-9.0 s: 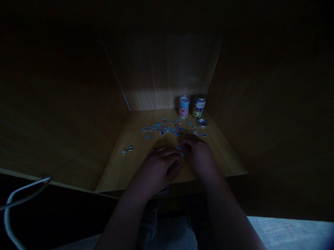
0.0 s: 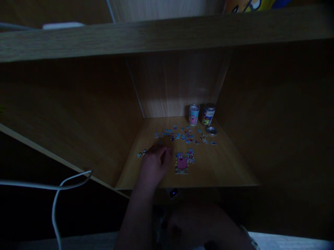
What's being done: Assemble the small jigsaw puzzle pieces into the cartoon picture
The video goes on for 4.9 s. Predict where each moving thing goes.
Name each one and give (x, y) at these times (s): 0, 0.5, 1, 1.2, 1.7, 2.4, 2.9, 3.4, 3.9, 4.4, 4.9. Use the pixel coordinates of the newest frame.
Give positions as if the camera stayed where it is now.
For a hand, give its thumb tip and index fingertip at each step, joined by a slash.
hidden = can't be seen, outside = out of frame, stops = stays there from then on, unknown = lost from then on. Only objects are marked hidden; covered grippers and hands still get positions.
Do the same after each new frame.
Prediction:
left hand: (168, 150)/(170, 156) (168, 149)/(169, 154) (151, 146)/(153, 148) (144, 145)/(147, 149) (144, 145)/(145, 144) (153, 145)/(155, 145) (155, 146)/(156, 146) (160, 149)/(162, 148) (173, 154)/(175, 156) stops
right hand: (164, 246)/outside (198, 127)/(195, 127) (188, 136)/(189, 134) (188, 136)/(189, 135) (184, 130)/(185, 129) (183, 129)/(182, 129) (187, 128)/(187, 128) (185, 128)/(187, 129) (187, 127)/(186, 126) (191, 132)/(189, 132) (192, 131)/(191, 131)

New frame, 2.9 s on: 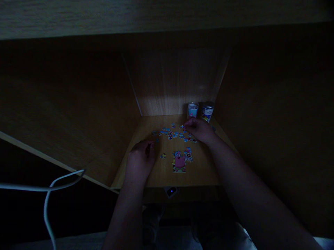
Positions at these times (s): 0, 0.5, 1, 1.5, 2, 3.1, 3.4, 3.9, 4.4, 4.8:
left hand: (152, 145)/(154, 145) (157, 147)/(160, 147) (170, 152)/(173, 155) (169, 151)/(171, 154) (170, 152)/(172, 155) (182, 161)/(179, 166) (183, 162)/(181, 166) (181, 158)/(178, 164) (163, 148)/(165, 147) (160, 148)/(162, 146)
right hand: (186, 127)/(185, 127) (183, 127)/(185, 128) (185, 125)/(185, 125) (189, 131)/(187, 130) (190, 129)/(189, 129) (192, 129)/(190, 126) (192, 130)/(190, 129) (193, 130)/(193, 130) (193, 130)/(192, 129) (190, 126)/(190, 124)

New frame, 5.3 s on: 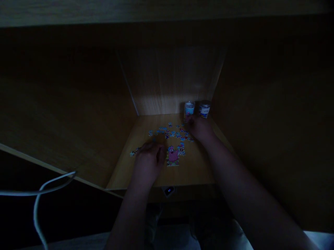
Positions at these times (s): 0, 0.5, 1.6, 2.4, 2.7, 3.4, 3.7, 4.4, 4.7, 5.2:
small pink and white jigsaw piece: hidden (182, 124) (178, 127) (171, 148) (172, 151) (171, 149) (174, 150) (181, 152) (181, 152) hidden
left hand: (161, 150)/(164, 150) (164, 151)/(167, 152) (164, 151)/(167, 152) (169, 154)/(170, 148) (172, 155)/(171, 154) (170, 154)/(169, 153) (172, 155)/(171, 154) (178, 161)/(180, 160) (180, 162)/(182, 161) (182, 164)/(184, 163)
right hand: (189, 123)/(186, 122) (183, 126)/(182, 124) (179, 128)/(179, 127) (172, 150)/(172, 146) (173, 151)/(173, 145) (171, 148)/(171, 145) (174, 152)/(175, 146) (183, 158)/(187, 149) (182, 159)/(187, 149) (178, 145)/(180, 143)

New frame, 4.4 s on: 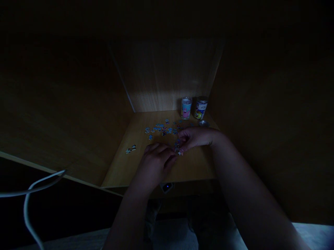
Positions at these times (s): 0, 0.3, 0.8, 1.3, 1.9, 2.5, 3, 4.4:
left hand: (175, 157)/(176, 157) (176, 159)/(179, 157) (179, 160)/(181, 160) (179, 161)/(183, 158) (180, 162)/(184, 154) stops
right hand: (180, 155)/(184, 146) (179, 155)/(184, 145) (175, 142)/(177, 140) (177, 149)/(178, 146) (175, 134)/(179, 135) (177, 138)/(178, 137) (179, 152)/(179, 147) (180, 150)/(179, 148)

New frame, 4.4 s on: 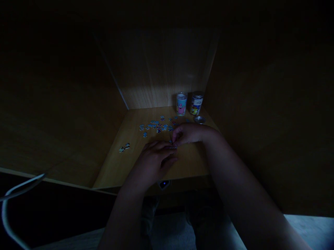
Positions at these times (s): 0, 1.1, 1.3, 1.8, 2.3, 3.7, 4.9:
left hand: (176, 158)/(179, 152) (175, 157)/(178, 153) (175, 156)/(178, 153) (166, 148)/(165, 154) (167, 150)/(166, 157) (174, 157)/(179, 153) (161, 151)/(167, 156)
right hand: (175, 147)/(174, 145) (174, 148)/(174, 146) (174, 149)/(174, 146) (174, 149)/(175, 146) (174, 152)/(175, 145) (195, 105)/(194, 113) (183, 150)/(175, 155)

